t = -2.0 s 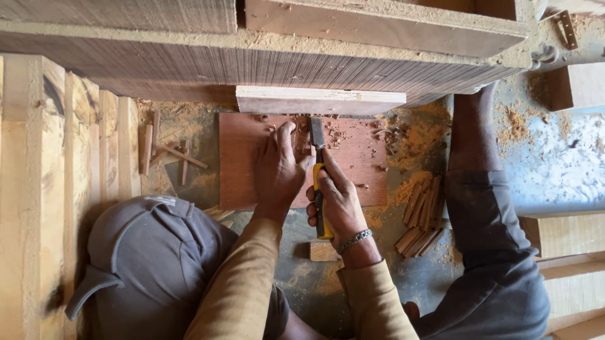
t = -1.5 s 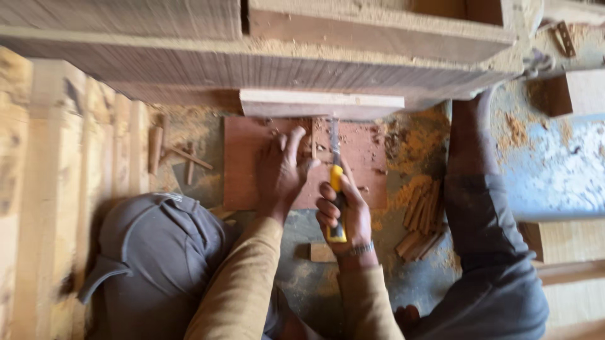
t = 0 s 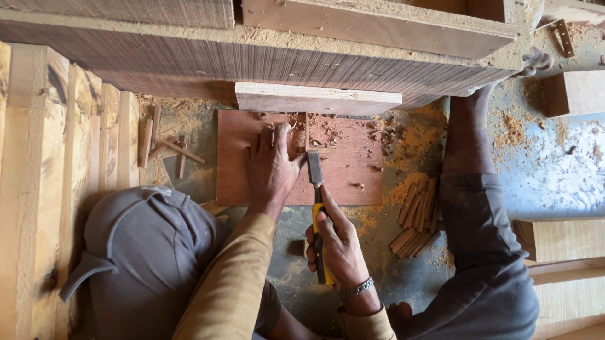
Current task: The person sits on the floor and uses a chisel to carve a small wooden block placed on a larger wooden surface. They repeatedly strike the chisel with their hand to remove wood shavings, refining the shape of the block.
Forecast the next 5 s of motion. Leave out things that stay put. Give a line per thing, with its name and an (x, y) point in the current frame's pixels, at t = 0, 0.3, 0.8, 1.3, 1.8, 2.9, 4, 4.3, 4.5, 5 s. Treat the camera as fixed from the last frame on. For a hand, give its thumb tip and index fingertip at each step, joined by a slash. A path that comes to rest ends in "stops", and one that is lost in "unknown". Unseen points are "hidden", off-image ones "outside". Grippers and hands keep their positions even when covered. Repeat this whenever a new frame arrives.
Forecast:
chisel with yellow and black handle: (319, 215) (313, 207) (314, 200) (313, 175) (352, 204) (315, 202) (313, 200) (313, 195) (311, 181) (313, 196)
left hand: (308, 156)/(285, 126) (307, 150)/(286, 123) (309, 153)/(284, 125) (307, 154)/(292, 127) (310, 151)/(294, 154) (309, 156)/(290, 128) (310, 153)/(287, 122) stops
right hand: (319, 214)/(323, 186) (312, 205)/(318, 178) (315, 196)/(319, 169) (316, 174)/(320, 150) (361, 203)/(367, 176) (313, 198)/(322, 172) (309, 195)/(320, 166) (310, 189)/(320, 162) (309, 182)/(318, 157) (309, 190)/(318, 162)

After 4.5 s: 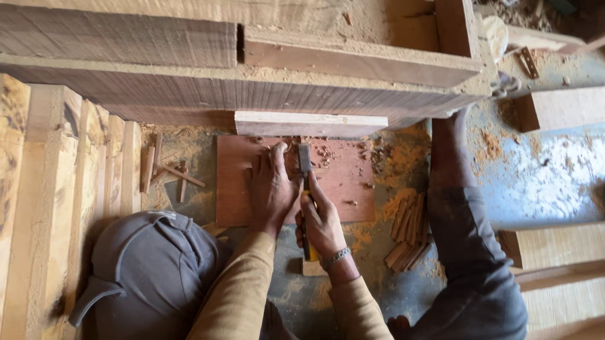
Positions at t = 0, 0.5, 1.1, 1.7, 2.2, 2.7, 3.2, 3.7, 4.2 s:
chisel with yellow and black handle: (306, 198) (309, 213) (346, 222) (328, 234) (331, 231) (327, 232) (313, 234) (306, 209) (303, 215)
left hand: (302, 170)/(283, 144) (302, 173)/(281, 146) (304, 175)/(295, 166) (313, 182)/(288, 161) (302, 169)/(287, 174) (312, 183)/(285, 172) (301, 175)/(283, 158) (300, 174)/(279, 149) (295, 173)/(279, 150)
right hand: (305, 200)/(312, 176) (305, 208)/(312, 180) (351, 218)/(356, 194) (327, 232)/(334, 205) (330, 230)/(338, 203) (326, 230)/(332, 203) (312, 230)/(318, 203) (304, 206)/(312, 182) (299, 210)/(307, 184)

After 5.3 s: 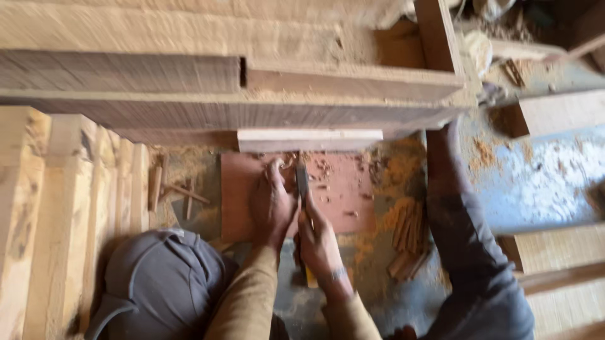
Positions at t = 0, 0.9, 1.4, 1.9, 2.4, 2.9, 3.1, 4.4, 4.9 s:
chisel with yellow and black handle: (305, 222) (354, 274) (361, 263) (374, 259) (537, 244) (502, 253) (497, 251) (456, 243) (429, 243)
small thin wooden stick: (301, 165) (287, 160) (281, 182) (237, 175) (188, 168) stops
small thin wooden stick: hidden hidden hidden hidden hidden hidden (392, 216) (310, 166) (309, 167)
left hand: (297, 180)/(277, 156) (274, 160)/(272, 151) (280, 178)/(277, 163) (175, 204)/(149, 189) (323, 268)/(316, 252) (387, 202)/(400, 204) (375, 206)/(387, 209) (309, 178)/(303, 184) (313, 189)/(302, 175)
right hand: (303, 212)/(307, 185) (353, 272)/(360, 241) (362, 263)/(368, 231) (375, 260)/(384, 227) (534, 255)/(552, 219) (507, 259)/(511, 232) (501, 257)/(505, 230) (458, 248)/(462, 222) (431, 251)/(434, 219)

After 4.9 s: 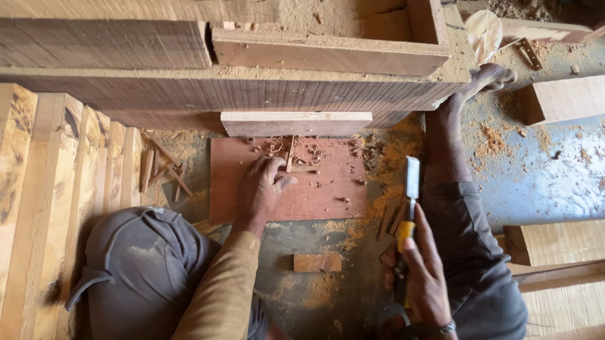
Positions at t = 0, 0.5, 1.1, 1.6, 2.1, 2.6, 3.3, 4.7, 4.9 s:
chisel with yellow and black handle: (406, 232) (315, 233) (306, 229) (307, 228) (303, 215) (304, 215) (304, 194) (331, 220) (323, 226)
left hand: (294, 176)/(282, 162) (297, 174)/(280, 154) (293, 172)/(280, 145) (294, 172)/(280, 146) (297, 171)/(277, 141) (300, 172)/(279, 143) (300, 175)/(274, 143) (295, 170)/(286, 169) (301, 175)/(276, 158)
right hand: (405, 241)/(414, 208) (315, 238)/(322, 207) (305, 232)/(311, 206) (305, 230)/(312, 203) (302, 218)/(310, 191) (301, 210)/(308, 187) (302, 195)/(307, 172) (331, 215)/(338, 190) (322, 223)/(327, 197)

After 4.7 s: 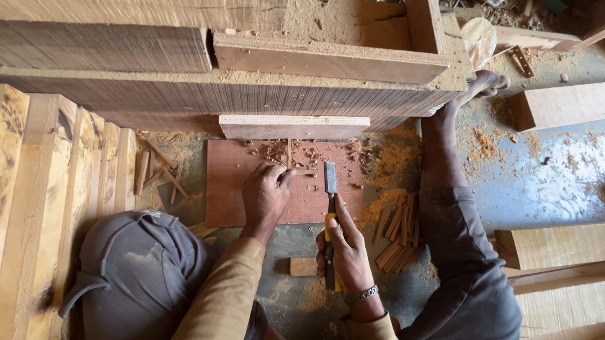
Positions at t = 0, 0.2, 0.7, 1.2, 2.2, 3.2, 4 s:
chisel with yellow and black handle: (331, 224) (323, 230) (305, 233) (288, 231) (282, 229) (309, 232) (293, 233)
left hand: (294, 172)/(284, 172) (299, 178)/(274, 161) (291, 175)/(268, 149) (286, 174)/(259, 144) (282, 174)/(256, 143) (291, 174)/(278, 174) (286, 177)/(266, 153)
right hand: (331, 220)/(338, 194) (322, 227)/(326, 201) (302, 232)/(308, 201) (284, 229)/(295, 198) (282, 230)/(294, 196) (305, 229)/(317, 201) (291, 228)/(300, 204)

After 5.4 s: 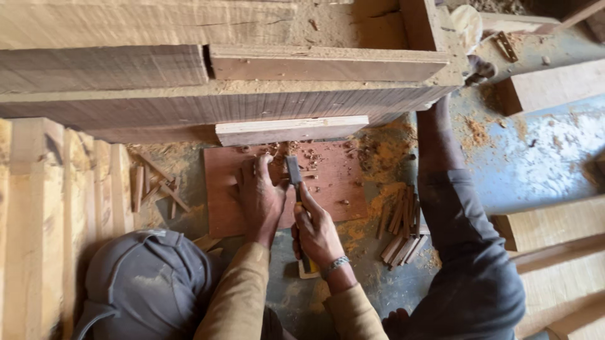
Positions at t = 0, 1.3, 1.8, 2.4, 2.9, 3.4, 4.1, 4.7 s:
chisel with yellow and black handle: (301, 212) (338, 239) (324, 239) (305, 244) (303, 243) (302, 238) (300, 202) (325, 215)
left hand: (288, 181)/(269, 157) (287, 174)/(280, 170) (300, 185)/(278, 166) (290, 181)/(270, 154) (292, 178)/(268, 151) (291, 179)/(268, 151) (289, 182)/(269, 152) (297, 180)/(283, 162)
right hand: (299, 207)/(303, 182) (338, 236)/(347, 207) (321, 239)/(326, 208) (301, 243)/(308, 211) (300, 243)/(309, 213) (301, 238)/(307, 207) (296, 201)/(300, 173) (326, 209)/(331, 186)

